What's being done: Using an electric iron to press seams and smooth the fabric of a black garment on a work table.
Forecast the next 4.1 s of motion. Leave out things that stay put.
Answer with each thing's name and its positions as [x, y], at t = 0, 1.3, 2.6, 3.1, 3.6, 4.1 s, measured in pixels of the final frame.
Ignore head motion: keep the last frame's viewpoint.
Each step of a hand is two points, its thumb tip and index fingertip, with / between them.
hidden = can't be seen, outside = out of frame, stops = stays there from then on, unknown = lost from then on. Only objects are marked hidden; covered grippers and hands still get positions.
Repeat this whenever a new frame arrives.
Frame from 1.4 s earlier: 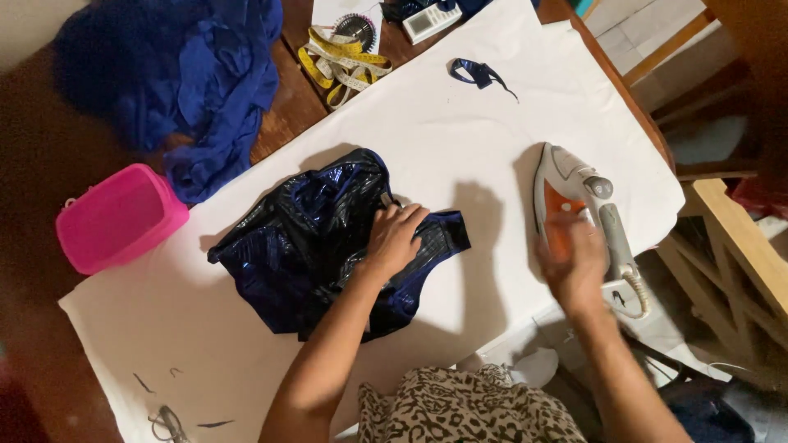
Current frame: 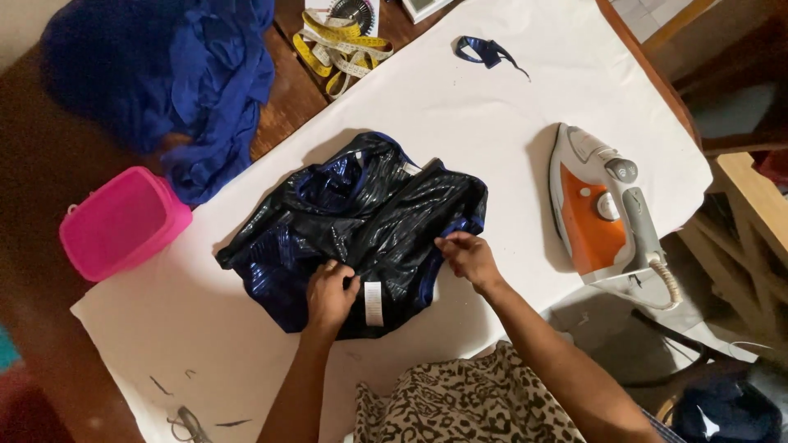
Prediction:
orange and white electric iron: [600, 207] [600, 207] [589, 250] [455, 329] [451, 323] [457, 353]
left hand: [359, 279]/[350, 275] [389, 301]/[396, 289] [417, 326]/[420, 297] [392, 284]/[385, 281] [387, 289]/[383, 292] [385, 291]/[381, 296]
right hand: [441, 242]/[444, 243] [486, 233]/[506, 216] [587, 246]/[595, 256] [449, 343]/[468, 331] [442, 335]/[467, 325] [435, 358]/[471, 364]

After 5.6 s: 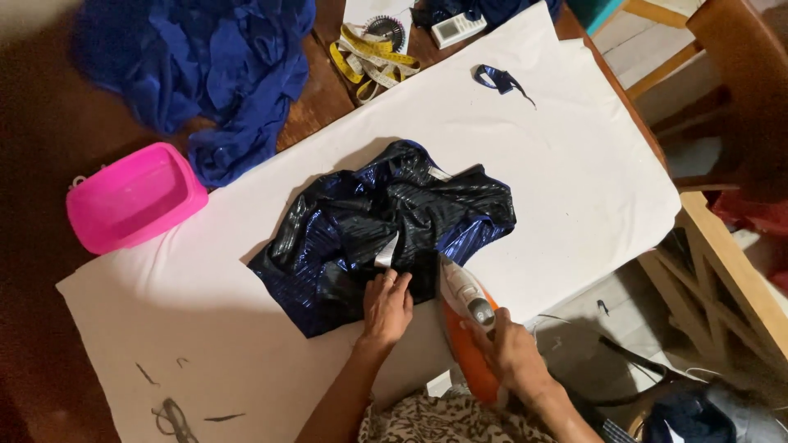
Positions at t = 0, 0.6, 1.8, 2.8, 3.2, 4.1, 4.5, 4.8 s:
shiny black garment with blue trim: [379, 236] [379, 236] [379, 236] [379, 236] [379, 236] [375, 224] stops
orange and white electric iron: [475, 322] [457, 303] [504, 337] [588, 305] [656, 175] [630, 250] stops
left hand: [406, 292]/[409, 277] [404, 296]/[405, 281] [417, 300]/[418, 284] [421, 286]/[421, 272] [408, 269]/[409, 266] [370, 235]/[365, 230] [370, 228]/[368, 220] [356, 236]/[357, 228]
right hand: [469, 335]/[491, 327] [448, 301]/[471, 306] [491, 349]/[511, 341] [588, 304]/[597, 296] [629, 209]/[651, 191] [562, 285]/[580, 287] [495, 238]/[501, 217] [506, 204]/[502, 194]

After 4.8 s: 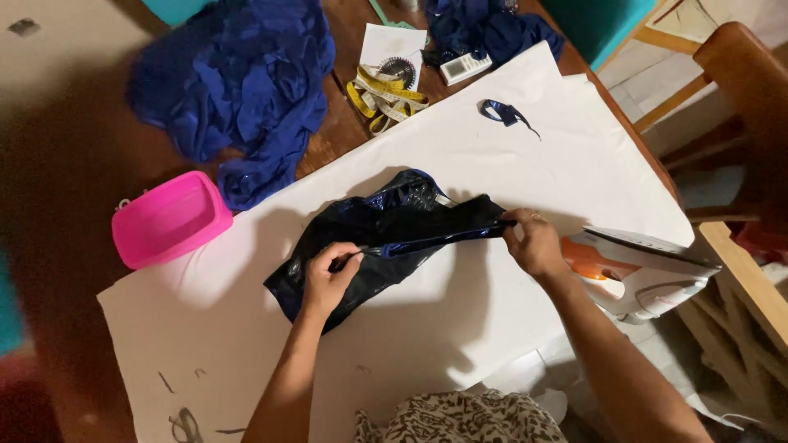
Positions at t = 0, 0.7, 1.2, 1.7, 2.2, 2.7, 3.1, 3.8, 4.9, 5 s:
shiny black garment with blue trim: [384, 241] [195, 330] [208, 362] [212, 339] [172, 336] [133, 309] [173, 336] [341, 297] [359, 336] [362, 335]
left hand: [359, 256]/[359, 248] [171, 253]/[165, 238] outside outside outside outside outside [322, 390]/[323, 393] [341, 255]/[344, 253] [349, 255]/[350, 253]
right hand: [505, 229]/[502, 219] [341, 349]/[315, 301] [314, 315]/[325, 282] outside unknown

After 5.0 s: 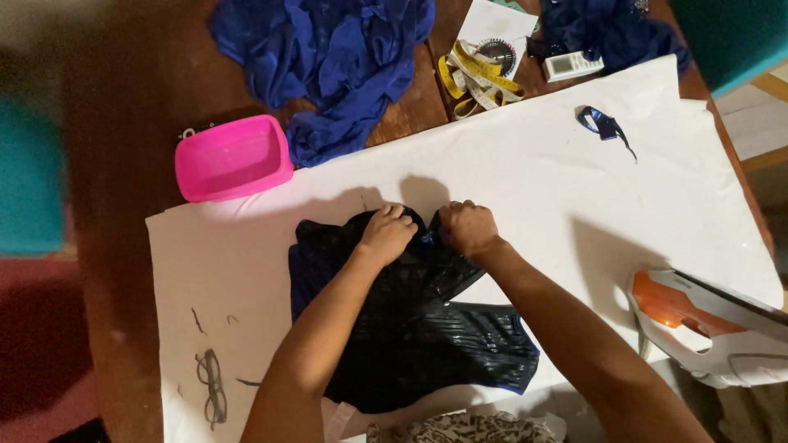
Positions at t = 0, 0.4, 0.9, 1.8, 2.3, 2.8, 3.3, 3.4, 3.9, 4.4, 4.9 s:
shiny black garment with blue trim: [401, 317] [398, 319] [397, 340] [374, 356] [433, 341] [479, 327] [330, 352] [341, 339] [409, 265] [421, 262] [416, 260]
left hand: [407, 234]/[408, 233] [394, 281]/[415, 268] [379, 300]/[382, 293] [310, 373]/[290, 369] [289, 406]/[293, 422] [371, 371]/[343, 371] [293, 290]/[298, 272] [373, 248]/[378, 230] [496, 227]/[497, 219] [468, 324]/[481, 310] [524, 354]/[536, 335]
right hand: [450, 233]/[451, 225] [476, 244]/[466, 238] [421, 283]/[417, 283] [554, 334]/[535, 310] [779, 316]/[746, 259] [763, 301]/[736, 284] outside/[560, 442] [526, 429]/[545, 411] [536, 342]/[552, 327] [553, 341]/[567, 330] [554, 348]/[562, 355]

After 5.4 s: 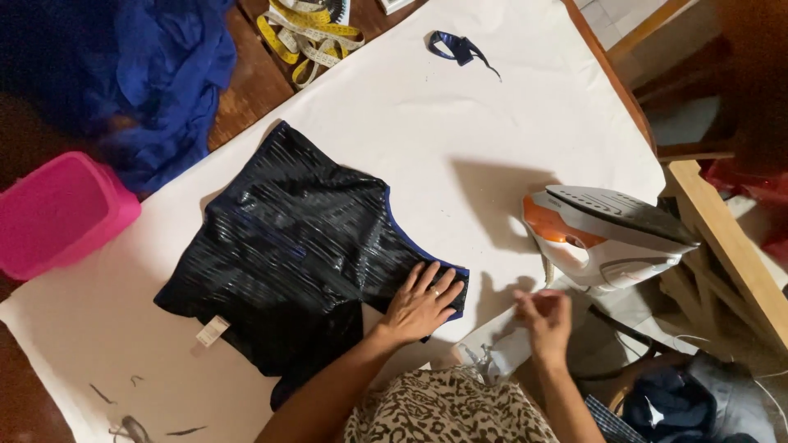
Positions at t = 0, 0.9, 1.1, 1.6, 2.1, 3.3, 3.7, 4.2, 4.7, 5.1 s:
orange and white electric iron: [603, 236] [518, 281] [494, 274] [477, 270] [462, 266] [425, 255] [416, 243] [402, 243] [428, 273] [434, 245]
left hand: [454, 310]/[460, 281] [419, 307]/[412, 278] [418, 307]/[413, 277] [406, 281]/[396, 261] [385, 186]/[378, 187] [374, 181]/[374, 178] [352, 182]/[357, 171] [321, 159]/[335, 146] [348, 265]/[350, 242] [393, 273]/[372, 240]
right hand: [515, 295]/[534, 295] [522, 309]/[536, 289] [498, 299]/[502, 265] [479, 286]/[486, 271] [462, 280]/[469, 262] [426, 264]/[440, 264] [411, 245]/[432, 241] [391, 238]/[414, 236] [414, 270]/[434, 267] [422, 248]/[445, 245]

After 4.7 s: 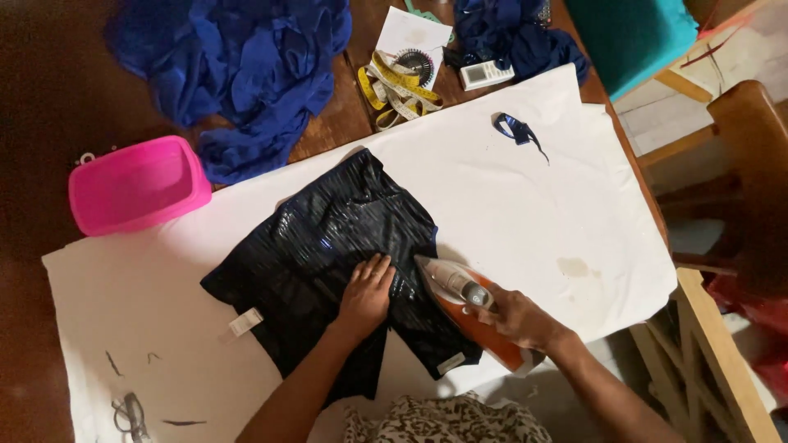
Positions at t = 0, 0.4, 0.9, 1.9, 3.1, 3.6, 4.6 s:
orange and white electric iron: [474, 310] [480, 287] [467, 268] [466, 269] [467, 267] [469, 267] [493, 313]
left hand: [384, 290]/[392, 270] [424, 307]/[414, 272] [418, 306]/[408, 273] [417, 305]/[408, 274] [453, 321]/[448, 294] [453, 320]/[450, 293] [429, 341]/[421, 310]
right hand: [463, 304]/[477, 307] [471, 287]/[488, 290] [461, 257]/[482, 257] [458, 259]/[481, 258] [459, 257]/[481, 259] [460, 260]/[481, 257] [485, 320]/[507, 322]

